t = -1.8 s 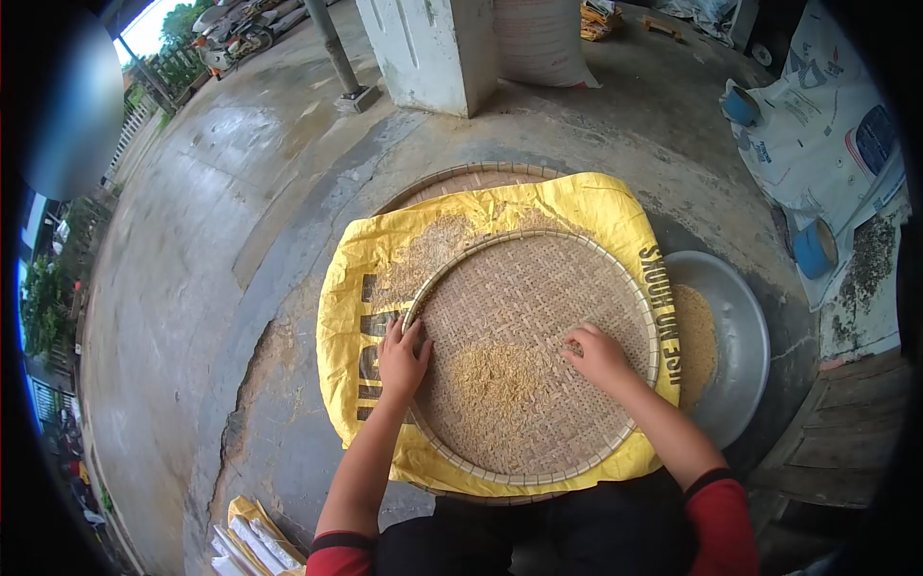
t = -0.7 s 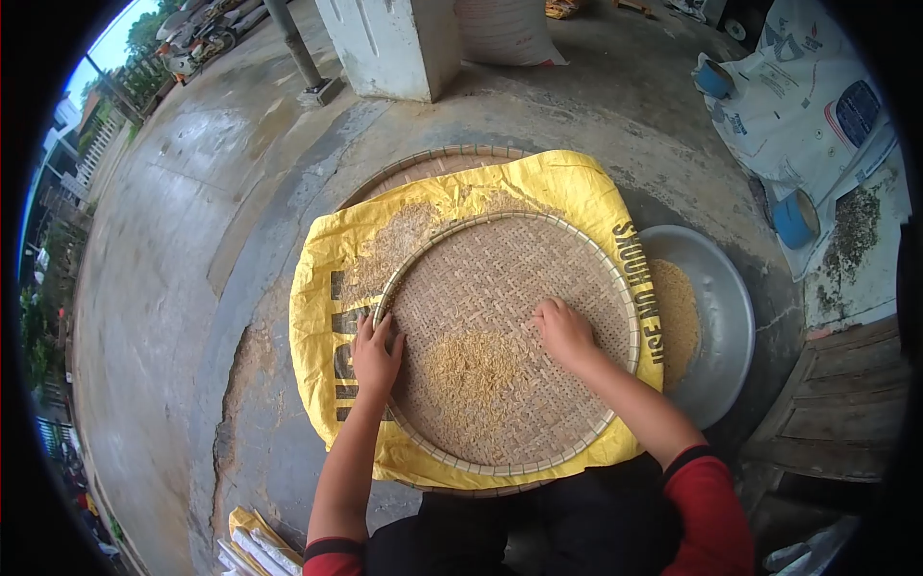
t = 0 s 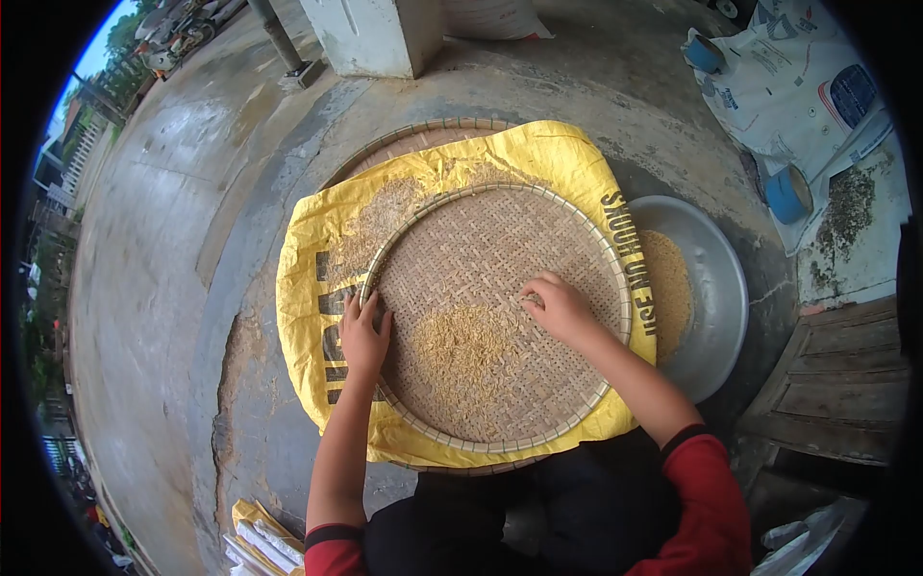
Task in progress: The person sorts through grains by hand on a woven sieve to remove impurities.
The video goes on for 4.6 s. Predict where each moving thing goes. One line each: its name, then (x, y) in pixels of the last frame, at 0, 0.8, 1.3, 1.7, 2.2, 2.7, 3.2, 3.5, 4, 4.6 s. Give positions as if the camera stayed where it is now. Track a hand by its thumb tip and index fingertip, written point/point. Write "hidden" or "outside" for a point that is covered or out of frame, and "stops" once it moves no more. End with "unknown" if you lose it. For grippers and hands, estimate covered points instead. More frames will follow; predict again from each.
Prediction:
right hand: (526, 303)/(528, 291) (585, 294)/(592, 290) (633, 286)/(641, 266) (546, 303)/(546, 287) (517, 325)/(517, 317) (553, 300)/(557, 295) (605, 308)/(606, 291) (524, 326)/(535, 314) (587, 297)/(592, 294) (647, 278)/(651, 270)

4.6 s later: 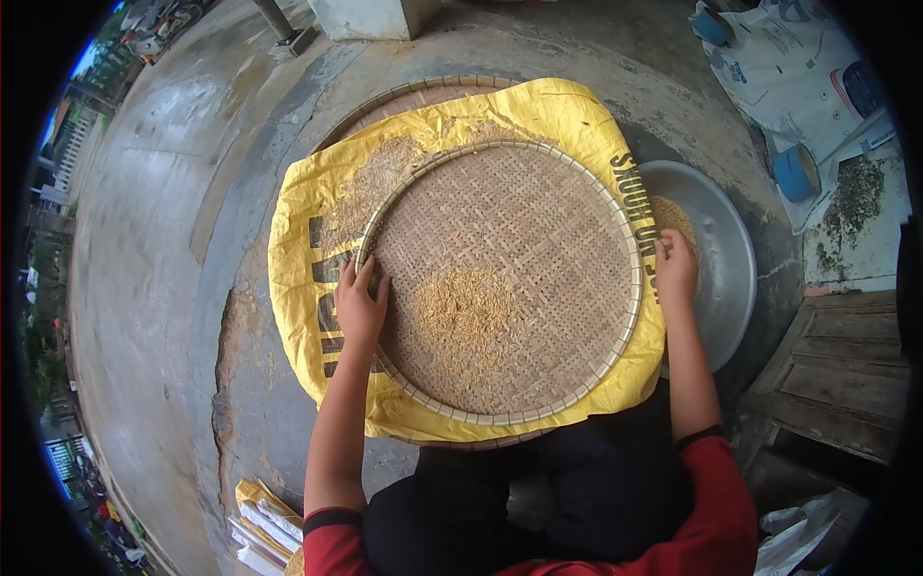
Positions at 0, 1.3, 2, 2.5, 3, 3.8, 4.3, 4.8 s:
right hand: (658, 244)/(663, 236) (544, 294)/(551, 292) (673, 261)/(678, 252) (559, 278)/(559, 268) (528, 287)/(527, 280) (520, 281)/(525, 277) stops

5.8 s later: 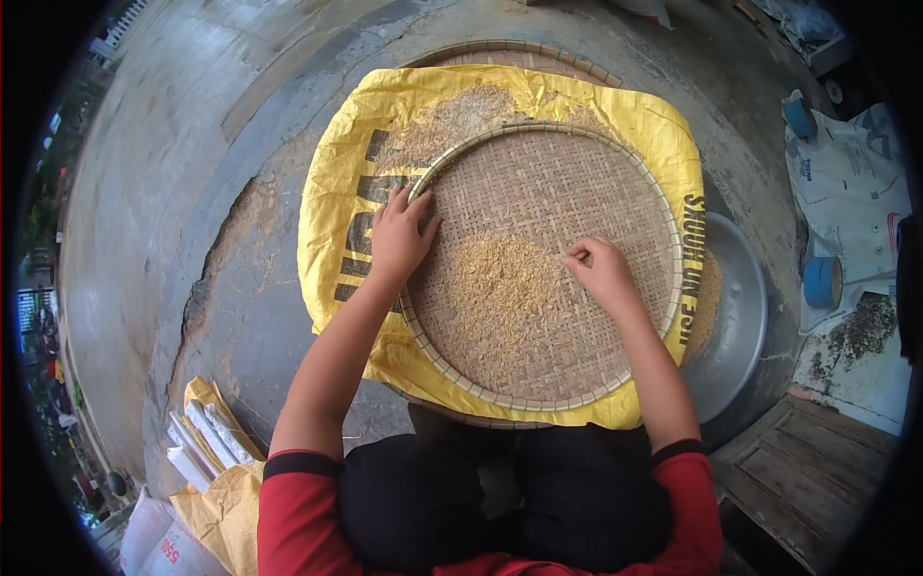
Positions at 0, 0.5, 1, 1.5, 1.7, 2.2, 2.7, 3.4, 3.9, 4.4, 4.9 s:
pile of yellow rice grains: (503, 282) (503, 282) (503, 282) (503, 282) (514, 290) (529, 284) (517, 282) (520, 280) (520, 281) (521, 278) (513, 281)
right hand: (567, 261)/(574, 255) (565, 260)/(572, 258) (718, 305)/(732, 302) (662, 314)/(688, 299) (655, 317)/(686, 301) (655, 318)/(687, 302) (652, 318)/(685, 296) (649, 321)/(681, 298) (654, 320)/(691, 298) (655, 315)/(682, 296) (655, 316)/(682, 296)

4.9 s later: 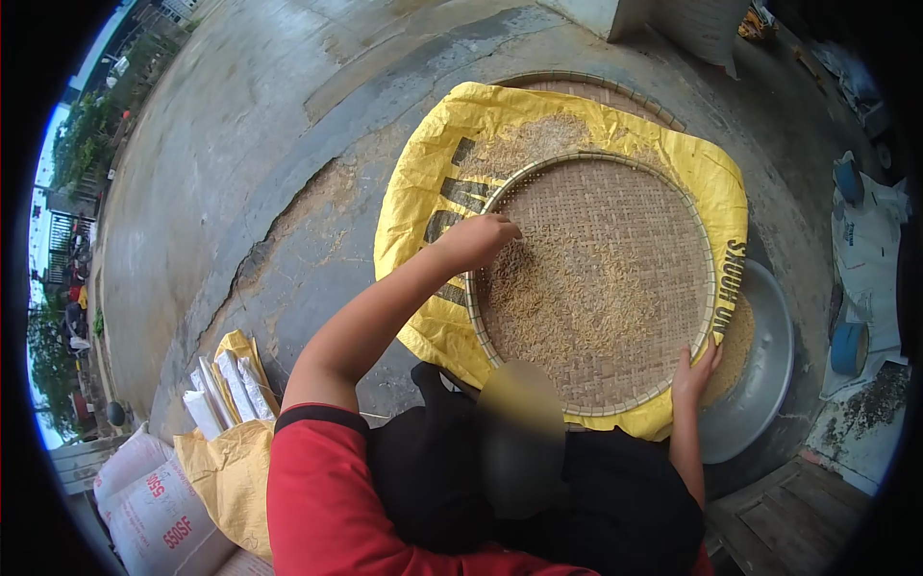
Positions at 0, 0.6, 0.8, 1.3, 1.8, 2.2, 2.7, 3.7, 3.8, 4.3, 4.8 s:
left hand: (499, 247)/(518, 240) (493, 266)/(497, 263) (492, 267)/(499, 263) (494, 268)/(494, 268) (501, 266)/(497, 263) (702, 330)/(703, 324) (601, 244)/(591, 243) (489, 267)/(495, 260) (490, 268)/(495, 260) (495, 269)/(494, 266) (497, 266)/(496, 268)

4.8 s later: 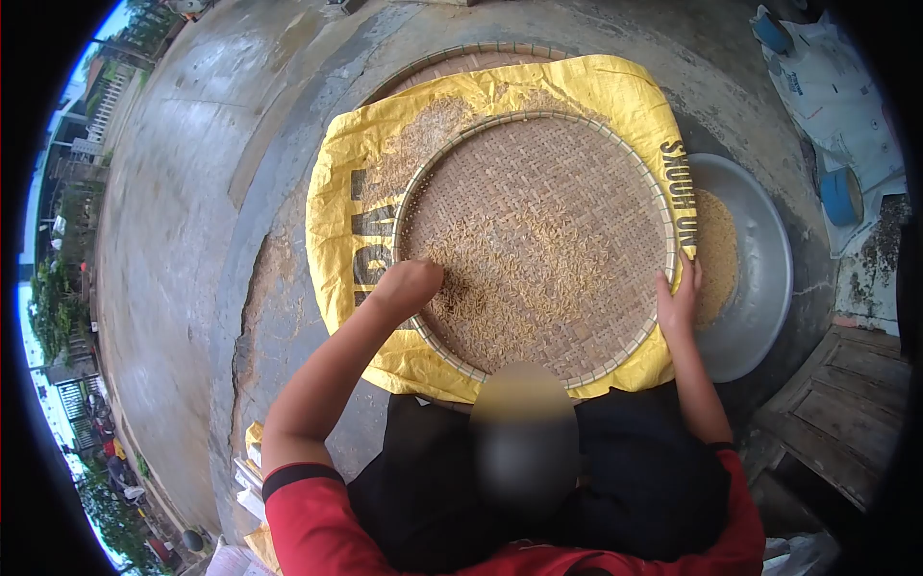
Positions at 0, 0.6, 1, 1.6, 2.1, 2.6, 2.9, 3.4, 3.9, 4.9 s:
left hand: (426, 280)/(426, 282) (654, 242)/(657, 219) (453, 235)/(450, 230) (419, 279)/(417, 267) (425, 283)/(422, 274) (434, 287)/(428, 279) (435, 288)/(431, 281) (437, 272)/(432, 266) (574, 242)/(576, 218) (443, 283)/(437, 275)
right hand: (660, 275)/(683, 250) (659, 276)/(683, 251) (658, 275)/(681, 250) (661, 274)/(682, 249) (661, 274)/(683, 250) (661, 274)/(681, 250) (661, 274)/(682, 249) (660, 274)/(682, 249) (661, 275)/(683, 250) (663, 272)/(709, 253)

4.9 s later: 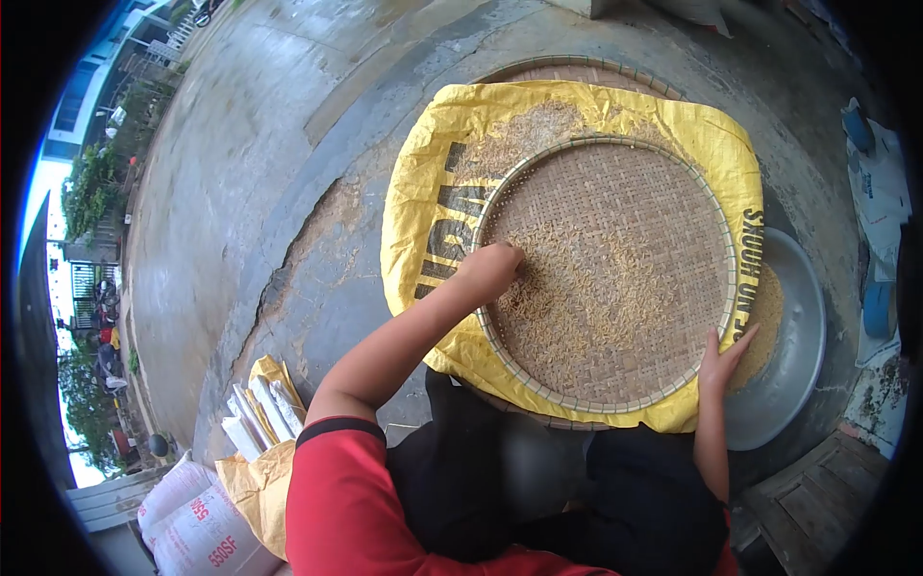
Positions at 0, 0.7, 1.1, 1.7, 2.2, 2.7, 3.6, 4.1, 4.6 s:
left hand: (516, 277)/(512, 268) (640, 268)/(632, 275) (619, 231)/(622, 221) (503, 271)/(513, 268) (498, 273)/(504, 271) (495, 274)/(499, 272) (622, 267)/(607, 256) (521, 245)/(528, 237) (499, 280)/(504, 268)

